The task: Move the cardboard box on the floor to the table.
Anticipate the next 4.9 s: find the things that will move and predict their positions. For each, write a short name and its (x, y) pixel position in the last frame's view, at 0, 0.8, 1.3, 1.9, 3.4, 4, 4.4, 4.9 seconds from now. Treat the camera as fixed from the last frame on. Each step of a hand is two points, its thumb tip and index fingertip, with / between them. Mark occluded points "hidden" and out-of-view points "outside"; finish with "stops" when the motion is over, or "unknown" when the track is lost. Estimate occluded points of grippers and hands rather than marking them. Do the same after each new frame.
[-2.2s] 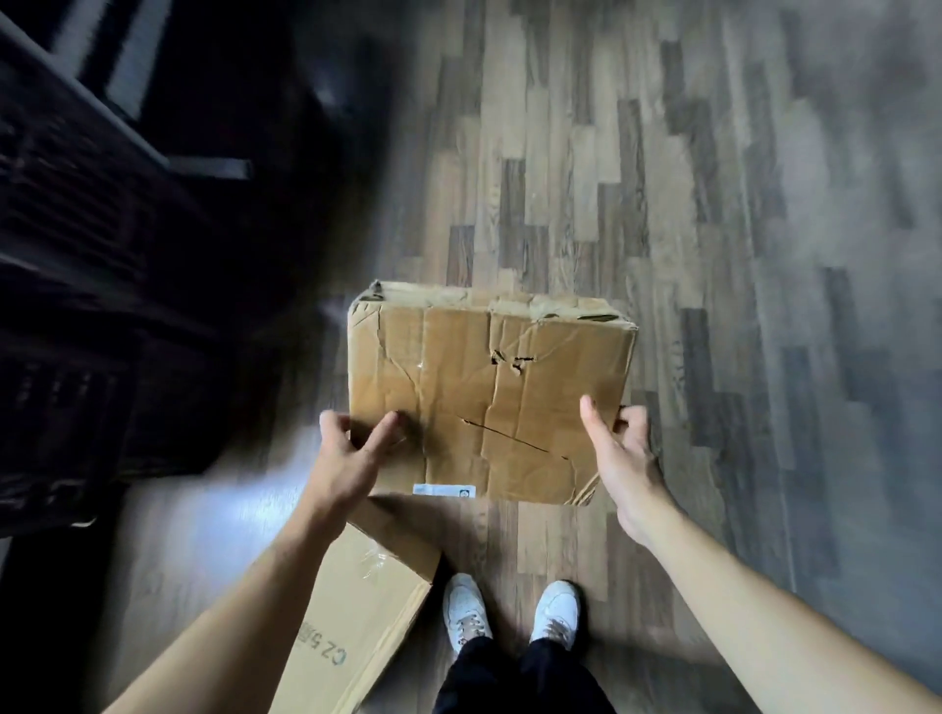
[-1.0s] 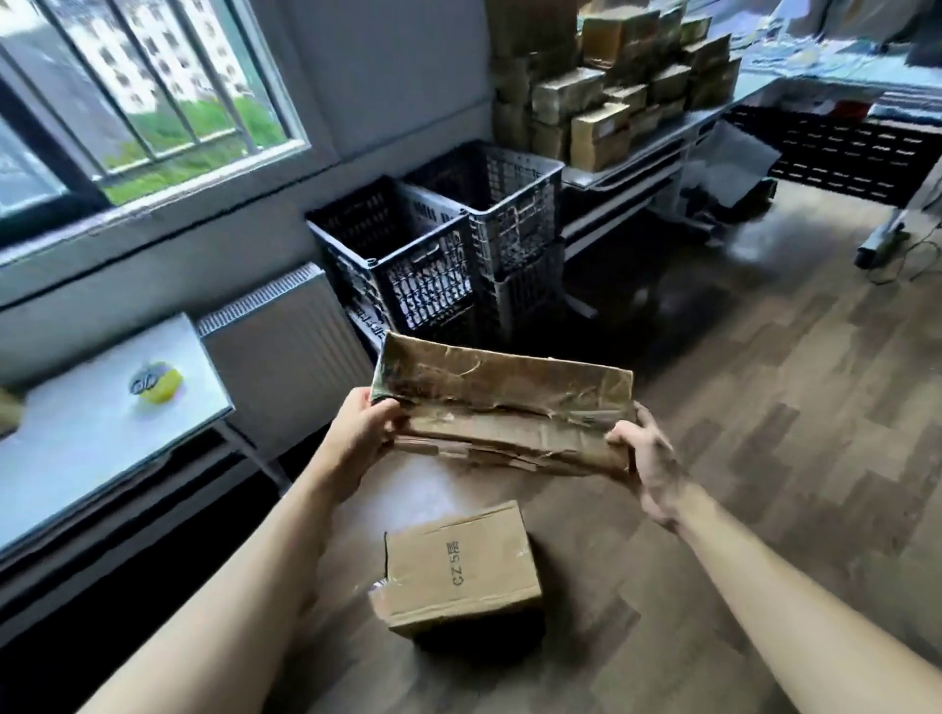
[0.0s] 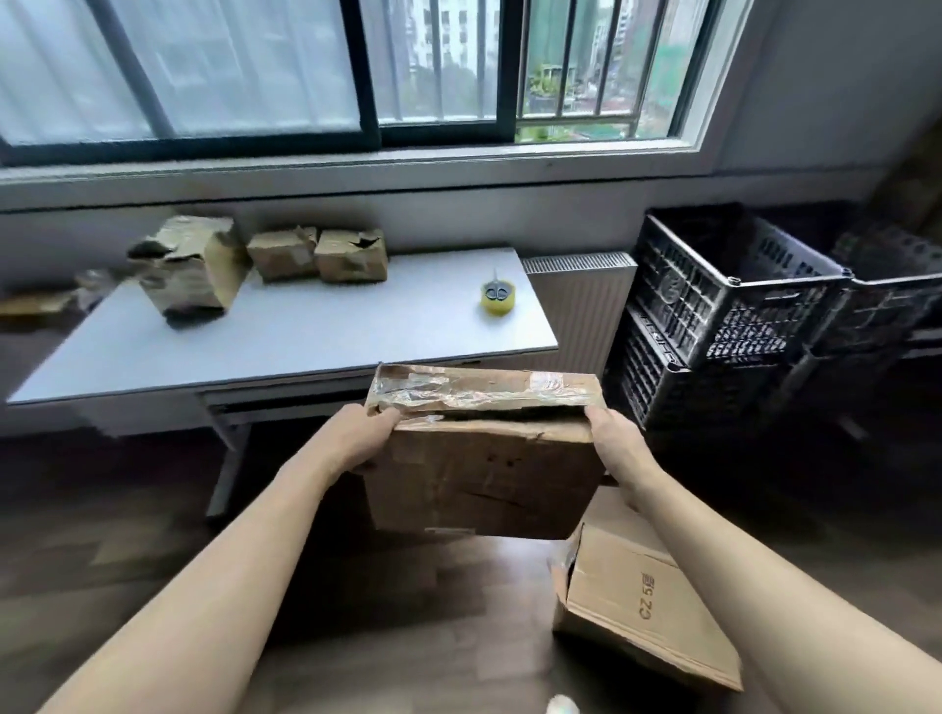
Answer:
worn flat cardboard box: (483, 449) (344, 343) (320, 290) (319, 273) stops
left hand: (399, 412)/(396, 432) (254, 298)/(245, 318) (232, 243)/(219, 255) (244, 223)/(225, 228) (274, 216)/(280, 212) (431, 283)/(437, 280) (538, 376)/(538, 377) (610, 440)/(604, 445)
right hand: (592, 402)/(576, 419) (380, 280)/(387, 286) (323, 239)/(337, 239) (308, 207)/(336, 211) (342, 233)/(355, 230) (487, 315)/(485, 318) (591, 403)/(590, 407) (659, 473)/(657, 484)

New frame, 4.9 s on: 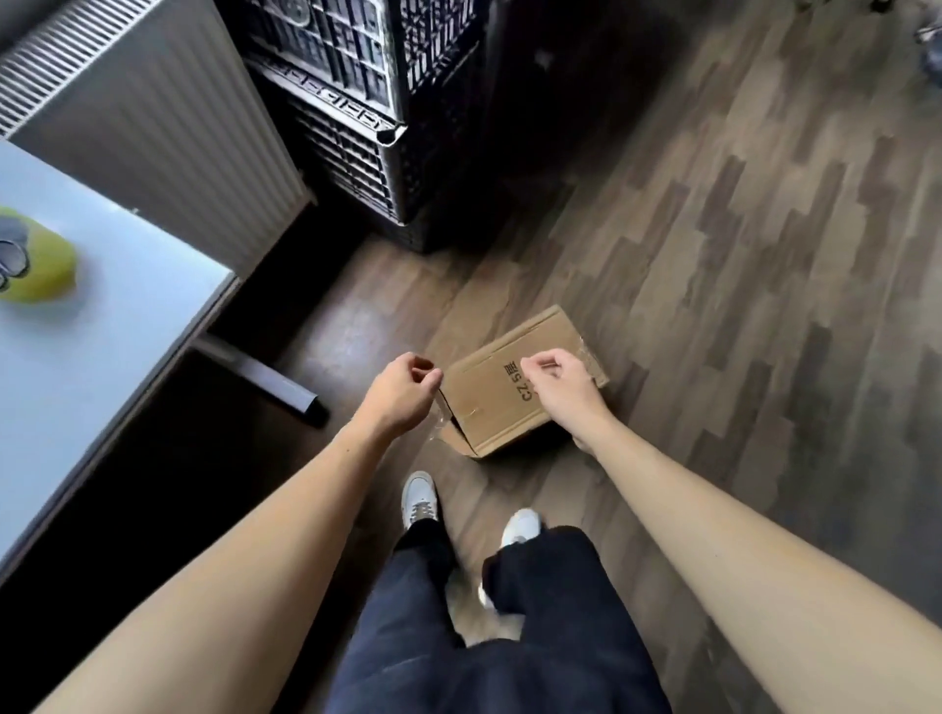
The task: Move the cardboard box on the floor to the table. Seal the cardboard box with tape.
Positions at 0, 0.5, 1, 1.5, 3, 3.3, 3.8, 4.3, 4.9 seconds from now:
tall cardboard box printed CZ 5: (515, 383) (515, 383) (518, 377) (504, 371) (421, 370) (391, 285) outside hidden hidden
left hand: (440, 366)/(433, 369) (476, 425)/(467, 430) (455, 437)/(443, 450) (442, 425)/(447, 424) (380, 379)/(385, 393) (329, 278)/(342, 312) outside unknown
right hand: (520, 361)/(523, 369) (503, 401)/(505, 401) (467, 431)/(468, 418) (464, 405)/(475, 400) (435, 361)/(451, 316) (428, 276)/(439, 212) outside unknown

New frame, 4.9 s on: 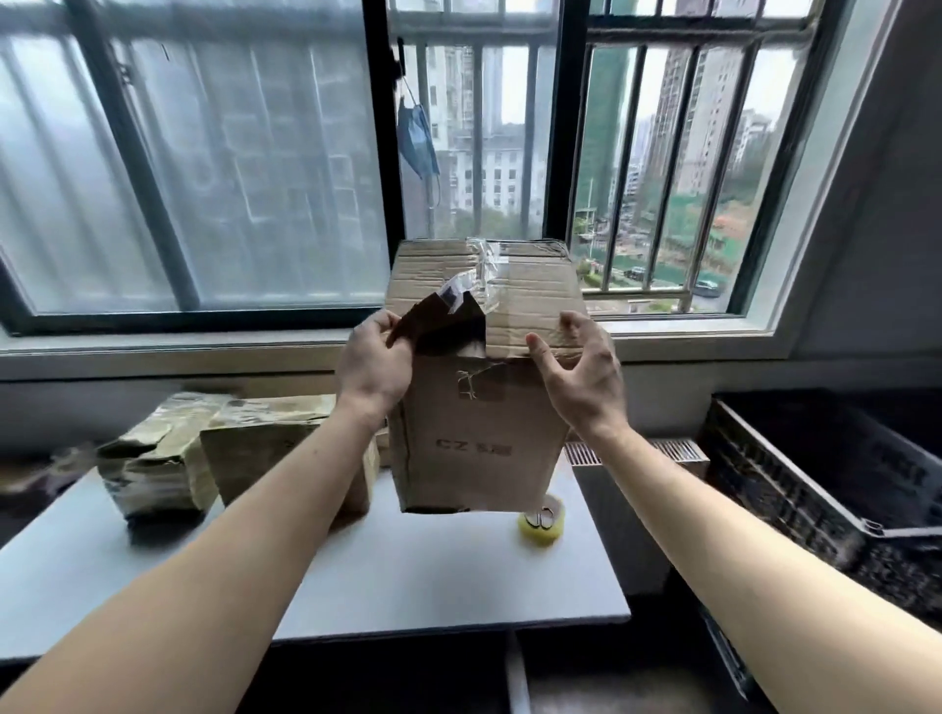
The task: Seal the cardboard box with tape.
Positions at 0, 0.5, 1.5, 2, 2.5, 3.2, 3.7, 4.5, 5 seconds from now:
tall cardboard box printed CZ 5: (480, 375) (463, 377) (444, 378) (437, 376) (448, 376) (455, 386) (436, 412) stops
left hand: (408, 329)/(408, 342) (417, 314)/(411, 328) (406, 322)/(399, 318) (401, 330)/(399, 322) (421, 303)/(425, 311) (414, 306)/(415, 321) (399, 317)/(412, 321) (413, 364)/(426, 362) (420, 336)/(422, 354)
right hand: (530, 337)/(559, 317) (497, 319)/(517, 309) (464, 316)/(471, 311) (437, 316)/(436, 320) (457, 326)/(474, 321) (453, 322)/(454, 315) (447, 322)/(460, 331) (453, 350)/(439, 351) (434, 349)/(435, 354)

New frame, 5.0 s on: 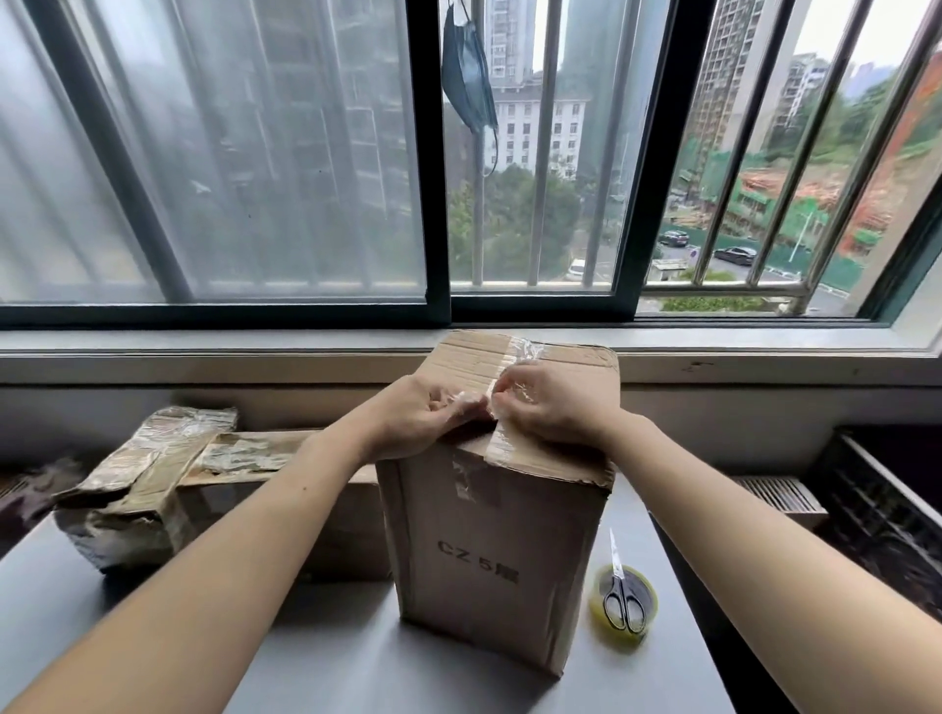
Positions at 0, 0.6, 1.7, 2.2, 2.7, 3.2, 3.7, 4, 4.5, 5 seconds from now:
tall cardboard box printed CZ 5: (497, 504) (492, 506) (499, 505) (495, 508) (501, 480) stops
yellowish roll of packing tape: (624, 605) (624, 605) (624, 605) (624, 605) (624, 605) (624, 605) (624, 605) (630, 578) (642, 551) (653, 504)
black-handled scissors: (621, 590) (621, 590) (621, 590) (621, 590) (621, 590) (621, 590) (621, 590) (621, 555) (660, 535) (679, 526)
left hand: (485, 396)/(486, 420) (436, 397)/(470, 403) (487, 483)/(496, 411) (493, 488)/(500, 408) (504, 402)/(492, 394) (691, 408)/(675, 403) (692, 532)/(683, 529) (652, 571)/(645, 565) (651, 542)/(627, 524) (672, 506)/(643, 499)
right hand: (499, 402)/(498, 406) (494, 398)/(496, 416) (473, 453)/(511, 381) (472, 461)/(495, 396) (507, 388)/(513, 397) (666, 442)/(659, 452) (644, 569)/(639, 570) (614, 601)/(613, 565) (633, 562)/(649, 521) (643, 536)/(655, 510)

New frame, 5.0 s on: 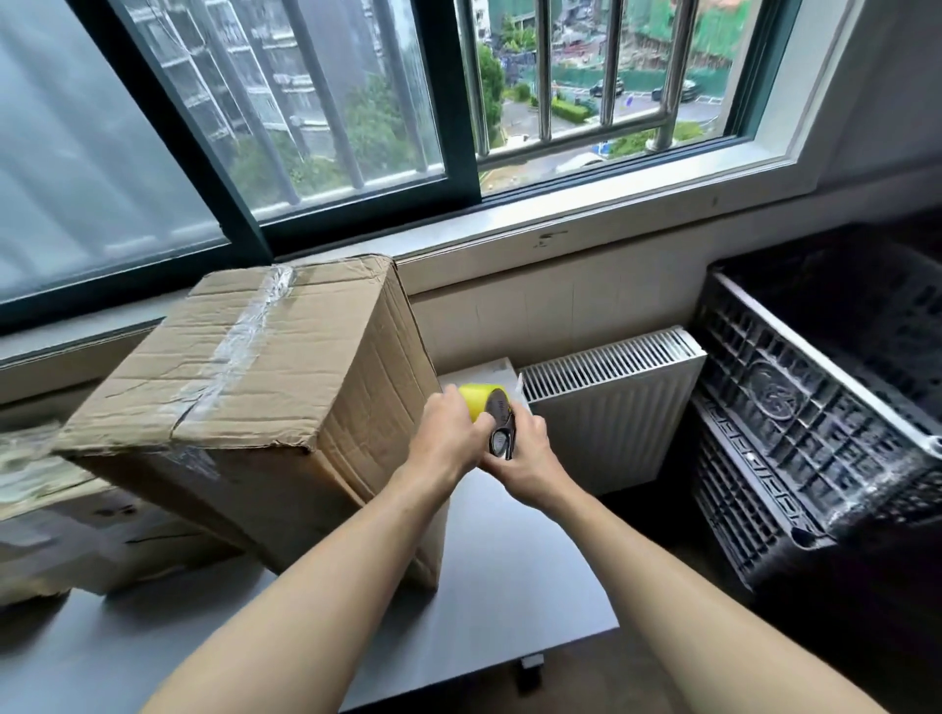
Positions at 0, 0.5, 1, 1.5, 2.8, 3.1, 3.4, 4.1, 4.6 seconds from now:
yellowish roll of packing tape: (481, 411) (472, 403) (383, 197) (90, 248) outside outside (17, 308) outside (29, 262)
black-handled scissors: (506, 427) (520, 460) (487, 262) (313, 295) hidden hidden hidden (340, 312) (340, 312)
left hand: (486, 412)/(462, 411) (489, 422)/(460, 403) (427, 220)/(369, 191) (118, 252)/(75, 228) outside/(54, 212) outside/(57, 241) outside/(29, 227) outside outside
right hand: (461, 451)/(489, 415) (508, 505)/(526, 442) (459, 292)/(480, 236) (268, 314)/(284, 284) outside outside (17, 255)/(12, 298) outside/(78, 217) (45, 286)/(53, 272)

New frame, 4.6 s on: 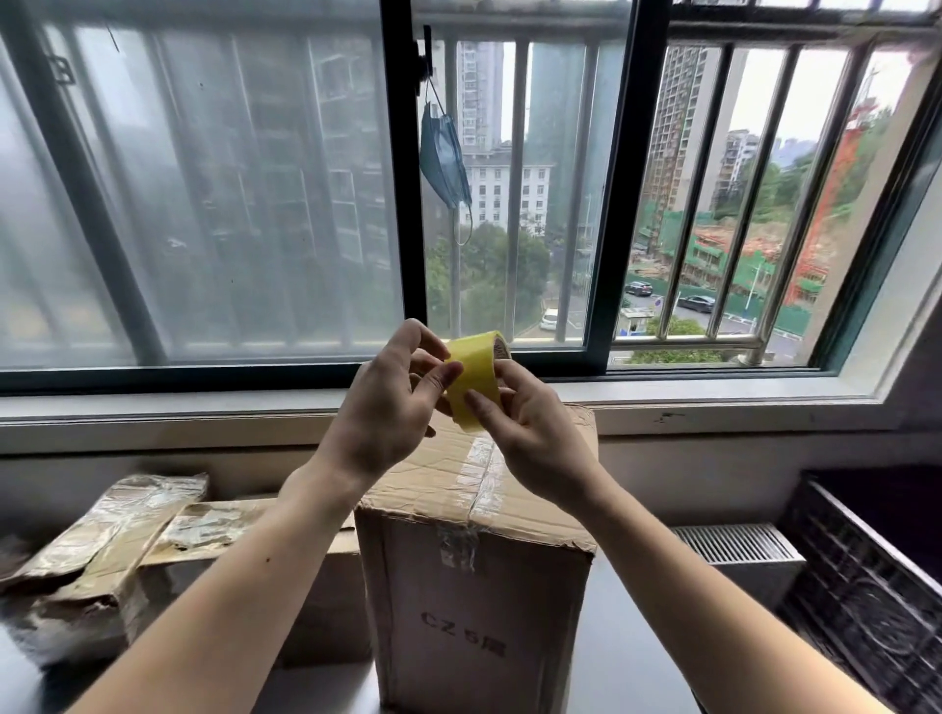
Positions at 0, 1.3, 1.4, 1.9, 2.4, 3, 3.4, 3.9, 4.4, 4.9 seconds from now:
tall cardboard box printed CZ 5: (478, 567) (478, 567) (478, 567) (478, 567) (478, 567) (482, 569) (485, 572) (517, 562) (515, 587) (514, 583)
yellowish roll of packing tape: (477, 380) (477, 421) (474, 424) (523, 408) (541, 389) (501, 401) (527, 405) (551, 408) (554, 404) (631, 424)
left hand: (456, 366)/(443, 361) (435, 363)/(443, 353) (435, 360)/(441, 350) (478, 344)/(484, 332) (463, 341)/(438, 282) (477, 403)/(469, 380) (469, 408)/(448, 407) (466, 423)/(433, 428) (450, 471)/(396, 509) (498, 418)/(462, 398)
right hand: (471, 395)/(465, 385) (462, 420)/(458, 415) (460, 426)/(455, 423) (502, 383)/(520, 356) (528, 363)/(522, 368) (485, 410)/(480, 402) (504, 435)/(493, 423) (536, 425)/(525, 426) (541, 430)/(526, 426) (614, 434)/(593, 428)

